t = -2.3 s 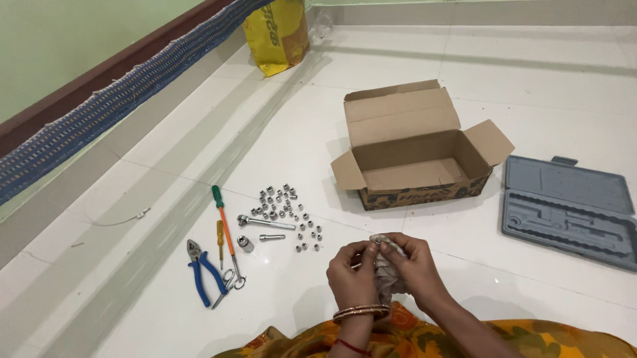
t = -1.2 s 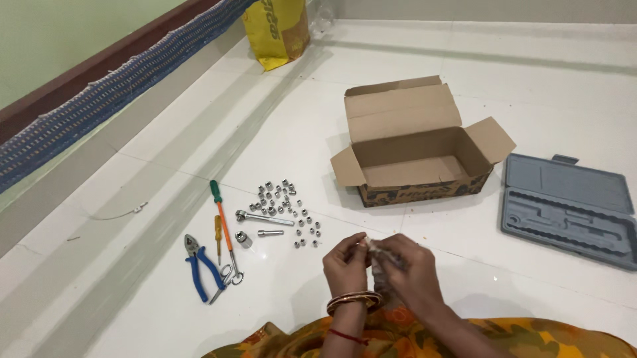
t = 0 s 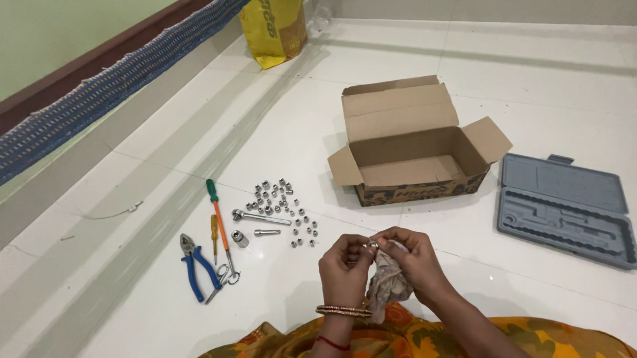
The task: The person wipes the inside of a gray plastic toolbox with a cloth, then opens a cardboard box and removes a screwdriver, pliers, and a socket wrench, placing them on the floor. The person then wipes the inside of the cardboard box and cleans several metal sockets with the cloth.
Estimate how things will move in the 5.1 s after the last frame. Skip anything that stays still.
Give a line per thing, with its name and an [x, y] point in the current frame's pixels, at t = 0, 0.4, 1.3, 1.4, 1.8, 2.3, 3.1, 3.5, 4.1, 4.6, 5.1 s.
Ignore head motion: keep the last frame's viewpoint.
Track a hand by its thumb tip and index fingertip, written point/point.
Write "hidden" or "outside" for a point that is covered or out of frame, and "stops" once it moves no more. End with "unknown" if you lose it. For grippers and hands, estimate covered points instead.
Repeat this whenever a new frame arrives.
beige wiping cloth: [387, 278] [391, 284] [394, 279] [394, 284] [439, 254] [444, 265] [415, 280] [391, 299] [395, 309] [418, 253] [389, 296]
small metal socket: [372, 244] [375, 248] [374, 248] [376, 248] [384, 237] [386, 248] stops
small metal socket: [294, 244] [294, 244] [294, 244] [294, 244] [294, 244] [294, 244] [294, 244] [294, 244] [295, 248] [366, 251] [380, 272]
left hand: [372, 247]/[369, 242] [375, 252]/[375, 246] [375, 249]/[376, 244] [376, 246]/[377, 243] [386, 239]/[384, 235] [386, 249]/[384, 247] [331, 257]/[328, 249] [296, 252]/[288, 241] [296, 251]/[295, 248] [359, 247]/[363, 251] [381, 266]/[386, 280]
right hand: [380, 240]/[374, 242] [383, 240]/[384, 248] [384, 246]/[384, 244] [384, 246]/[386, 245] [441, 217]/[441, 215] [442, 221]/[447, 218] [405, 239]/[407, 236] [372, 264]/[376, 263] [376, 273]/[378, 271] [428, 218]/[425, 216] [388, 285]/[385, 267]

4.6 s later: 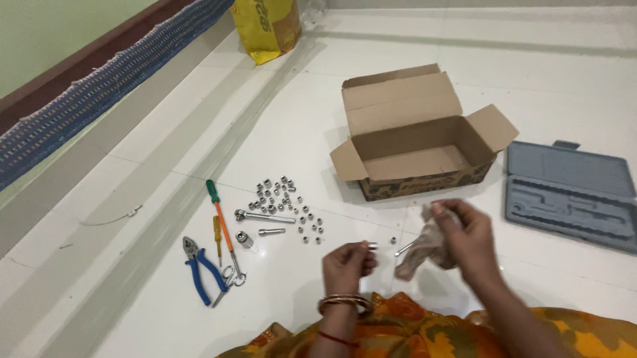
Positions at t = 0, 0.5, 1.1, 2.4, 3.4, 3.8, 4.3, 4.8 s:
beige wiping cloth: [426, 246] [400, 291] [412, 289] [414, 292] [421, 269] [413, 292] [412, 283] [434, 259]
small metal socket: [372, 246] [389, 267] [374, 268] [401, 278] [396, 269] [394, 276] [401, 272] [393, 277]
left hand: [365, 242]/[369, 245] [389, 261]/[394, 274] [365, 257]/[373, 265] [395, 275]/[394, 267] [393, 270]/[389, 253] [391, 272]/[372, 257] [393, 272]/[393, 263] [385, 270]/[387, 267]
right hand: [435, 210]/[431, 208] [398, 281]/[394, 262] [412, 261]/[410, 261] [409, 260]/[399, 266] [419, 258]/[412, 250] [402, 278]/[396, 277] [411, 281]/[410, 272] [435, 268]/[429, 260]

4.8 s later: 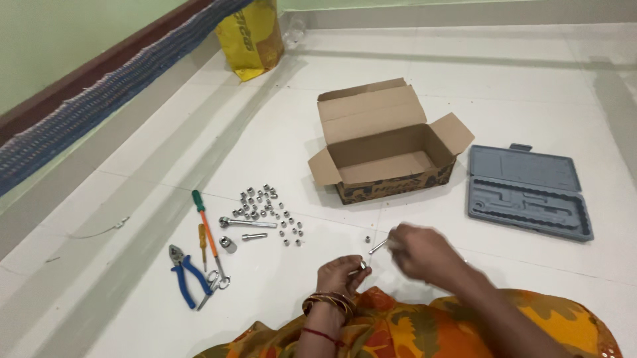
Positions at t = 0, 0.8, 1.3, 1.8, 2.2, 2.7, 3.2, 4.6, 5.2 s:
beige wiping cloth: [394, 246] [431, 216] [424, 213] [420, 218] [399, 227] [360, 245] [360, 247] [363, 252] [364, 253]
small metal socket: [362, 266] [378, 230] [373, 232] [368, 234] [368, 234] hidden hidden hidden hidden
small metal socket: [299, 243] [299, 243] [299, 243] [299, 243] [299, 243] [299, 243] [298, 240] [352, 233] [350, 233]
left hand: [358, 262]/[359, 259] [376, 239]/[375, 237] [373, 237]/[372, 236] [355, 238]/[349, 231] [297, 249]/[293, 244] [300, 246]/[292, 239] [304, 245]/[301, 242] [350, 238]/[351, 236] [350, 238]/[350, 231]
right hand: [395, 252]/[391, 247] [423, 202]/[425, 211] [421, 202]/[420, 209] [413, 206]/[415, 215] [391, 216]/[395, 227] [353, 238]/[359, 245] [354, 241]/[357, 244] [361, 240]/[355, 233] [363, 235]/[358, 229]

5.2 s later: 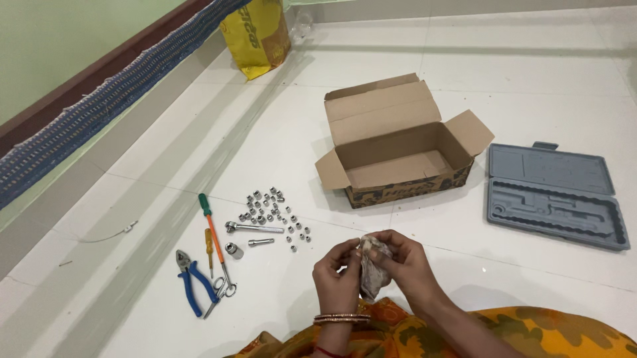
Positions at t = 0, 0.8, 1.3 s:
beige wiping cloth: [373, 268] [386, 264] [377, 280]
left hand: [358, 252]/[358, 243] [364, 259]/[364, 255] [360, 267]/[351, 243]
right hand: [373, 249]/[367, 243] [382, 244]/[379, 238] [366, 255]/[361, 258]

